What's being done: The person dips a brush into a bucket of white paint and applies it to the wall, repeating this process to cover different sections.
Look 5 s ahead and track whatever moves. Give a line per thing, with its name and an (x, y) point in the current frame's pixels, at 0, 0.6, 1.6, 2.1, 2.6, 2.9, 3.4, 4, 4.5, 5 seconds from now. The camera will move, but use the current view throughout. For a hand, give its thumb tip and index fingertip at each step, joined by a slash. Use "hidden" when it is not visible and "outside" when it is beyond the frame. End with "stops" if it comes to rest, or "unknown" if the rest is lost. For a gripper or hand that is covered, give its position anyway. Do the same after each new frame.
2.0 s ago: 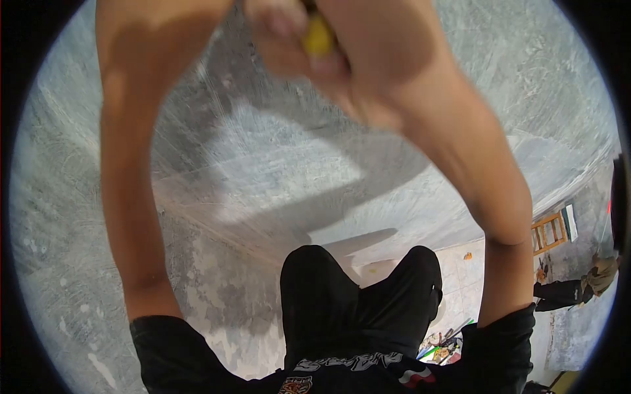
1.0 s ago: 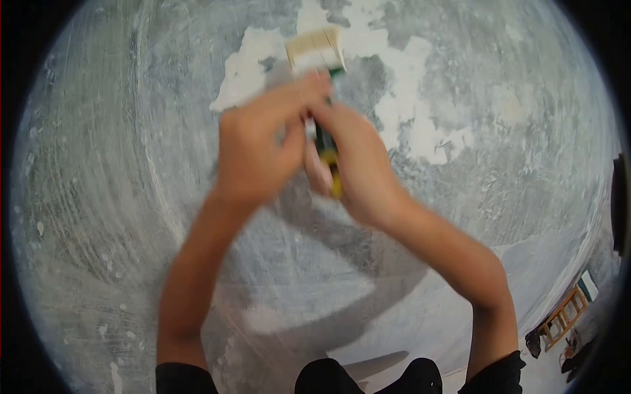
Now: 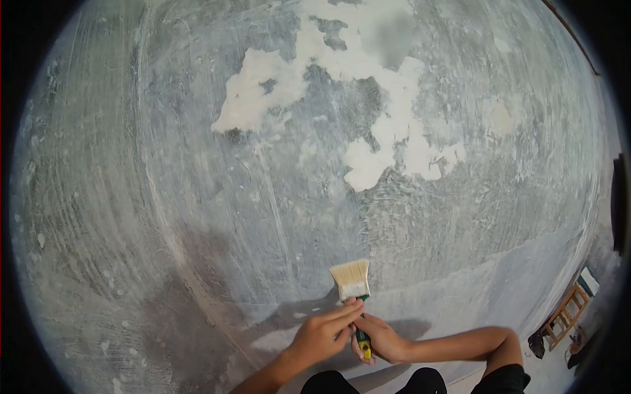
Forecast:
paintbrush with green and yellow handle: (355, 298) (456, 324) outside outside outside outside outside outside outside outside
left hand: (347, 324)/(363, 308) (373, 357)/(380, 349) (411, 383)/(417, 377) (419, 390)/(421, 385) (407, 389)/(412, 384) (408, 389)/(413, 385) (404, 391)/(410, 386) (405, 389)/(411, 386) (398, 391)/(406, 385) (407, 392)/(412, 388)
right hand: (356, 315)/(353, 329) (459, 337)/(447, 347) outside outside outside outside outside outside outside outside

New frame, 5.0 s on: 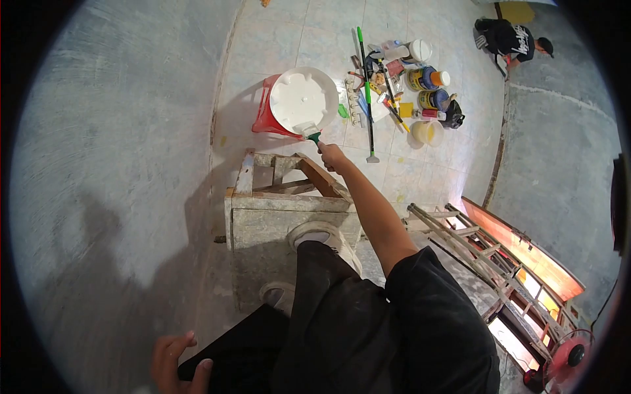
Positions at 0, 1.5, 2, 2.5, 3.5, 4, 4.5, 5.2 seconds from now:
paintbrush with green and yellow handle: (313, 136) (301, 144) (295, 125) (292, 132) hidden hidden hidden hidden
left hand: (205, 357)/(190, 335) (292, 178)/(286, 175) (279, 177)/(270, 178) (278, 178)/(269, 179) unknown
right hand: (318, 141)/(317, 152) (304, 150)/(305, 159) (304, 140)/(307, 141) (304, 141)/(307, 143) unknown

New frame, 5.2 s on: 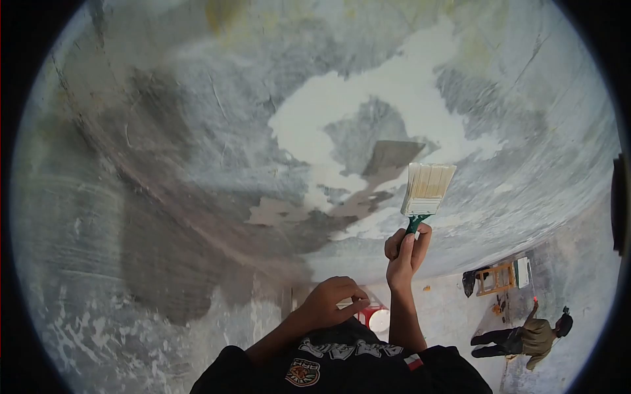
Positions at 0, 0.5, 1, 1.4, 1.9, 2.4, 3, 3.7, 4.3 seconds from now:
paintbrush with green and yellow handle: (418, 216) (374, 227) (351, 211) (345, 249) (354, 207) (344, 254) (345, 221) (349, 266) (345, 244)
left hand: (363, 303)/(361, 300) (360, 300)/(359, 280) (375, 266)/(361, 230) (359, 282)/(348, 257) (376, 267)/(362, 228) (365, 286)/(350, 262) (363, 269)/(349, 234) (361, 300)/(352, 277) (360, 276)/(350, 253)
right hand: (408, 232)/(410, 226) (364, 244)/(360, 244) (339, 233)/(342, 229) (339, 265)/(335, 261) (349, 230)/(339, 232) (339, 268)/(337, 264) (341, 240)/(335, 247) (343, 277)/(337, 278) (348, 265)/(338, 264)

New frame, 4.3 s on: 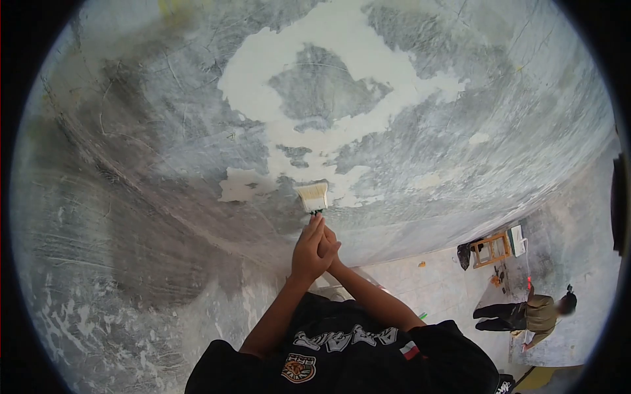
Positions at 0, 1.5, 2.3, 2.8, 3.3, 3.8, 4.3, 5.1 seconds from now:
paintbrush with green and yellow handle: (317, 210) (314, 190) (326, 243) (307, 199) (319, 222) (324, 250) (321, 223) (329, 254)
left hand: (335, 242)/(323, 220) (340, 241)/(321, 205) (334, 259)/(330, 248) (326, 240)/(314, 212) (330, 247)/(324, 230) (333, 264)/(328, 254) (339, 252)/(329, 231) (328, 266)/(324, 264)
right hand: (321, 231)/(312, 232) (313, 212)/(306, 212) (324, 257)/(322, 257) (309, 216)/(303, 221) (318, 234)/(315, 234) (323, 260)/(322, 262) (321, 234)/(318, 234) (333, 260)/(330, 271)

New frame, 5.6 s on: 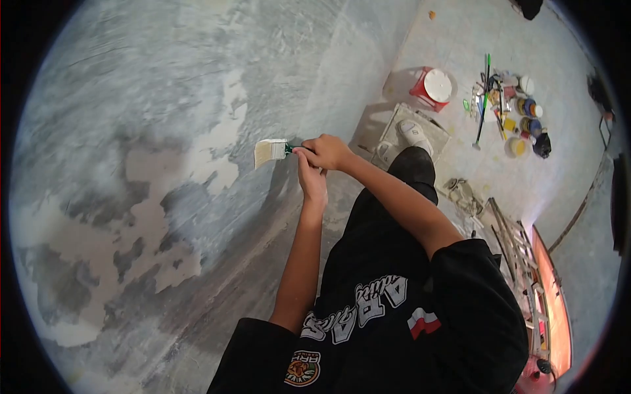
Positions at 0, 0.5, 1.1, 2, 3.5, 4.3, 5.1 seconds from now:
paintbrush with green and yellow handle: (286, 149) (315, 132) (301, 149) (300, 142) (318, 136) (288, 148) (323, 151)
left hand: (296, 153)/(310, 143) (321, 132)/(329, 130) (303, 157)/(318, 150) (304, 146)/(316, 138) (321, 138)/(332, 136) (291, 150)/(302, 140) (333, 155)/(337, 142)
right hand: (298, 149)/(311, 154) (324, 134)/(330, 139) (310, 162)/(316, 165) (314, 148)/(319, 155) (327, 143)/(332, 149) (302, 151)/(311, 157) (341, 156)/(339, 155)

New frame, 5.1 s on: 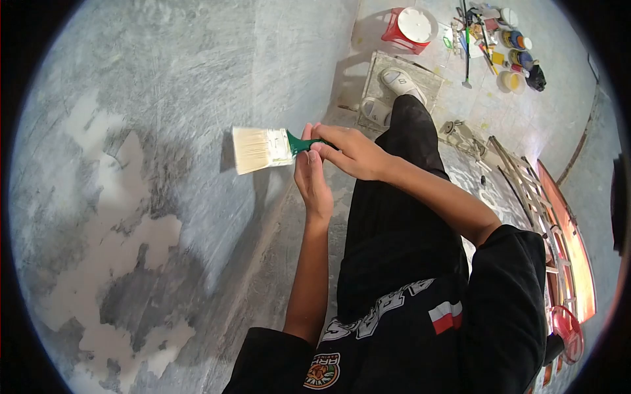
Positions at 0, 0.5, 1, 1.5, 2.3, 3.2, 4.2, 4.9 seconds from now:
paintbrush with green and yellow handle: (291, 146) (242, 154) (292, 126) (227, 169) (284, 137) outside (133, 349) (214, 250)
left hand: (307, 150)/(308, 126) (245, 160)/(244, 128) (294, 131)/(302, 118) (245, 161)/(244, 141) (283, 145)/(302, 136) outside/(133, 392) (144, 366)/(152, 346) (221, 269)/(250, 248)
right hand: (318, 147)/(315, 144) (262, 159)/(258, 146) (318, 134)/(315, 123) (258, 163)/(258, 147) (302, 154)/(300, 147) outside (162, 369)/(150, 342) (245, 270)/(254, 244)

